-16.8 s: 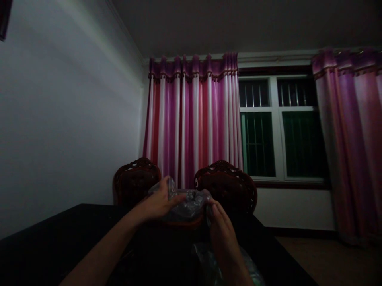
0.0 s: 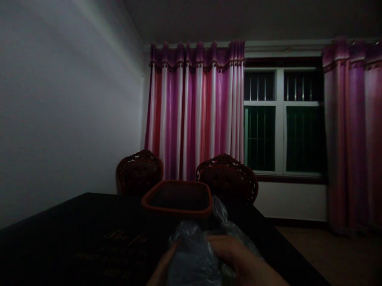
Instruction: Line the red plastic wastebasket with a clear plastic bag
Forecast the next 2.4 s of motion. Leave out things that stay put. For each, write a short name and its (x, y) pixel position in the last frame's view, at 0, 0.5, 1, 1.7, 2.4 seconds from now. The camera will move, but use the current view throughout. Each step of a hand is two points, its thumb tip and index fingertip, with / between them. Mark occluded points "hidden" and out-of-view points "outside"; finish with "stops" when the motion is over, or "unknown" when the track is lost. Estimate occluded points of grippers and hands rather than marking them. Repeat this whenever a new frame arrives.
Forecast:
clear plastic bin liner: (192, 256) (173, 238) (167, 230) (169, 228) (159, 247)
right hand: outside/(195, 242) (219, 227)/(205, 214) (198, 243)/(185, 215) (161, 270)/(161, 219) outside/(144, 252)

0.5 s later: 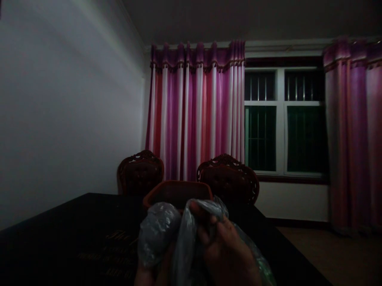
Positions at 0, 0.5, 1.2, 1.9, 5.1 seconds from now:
clear plastic bin liner: (176, 237) (169, 229) (171, 228) (162, 247) (123, 278)
right hand: (221, 226)/(207, 214) (200, 242)/(188, 214) (165, 268)/(164, 219) outside/(148, 251) (243, 259)/(223, 226)

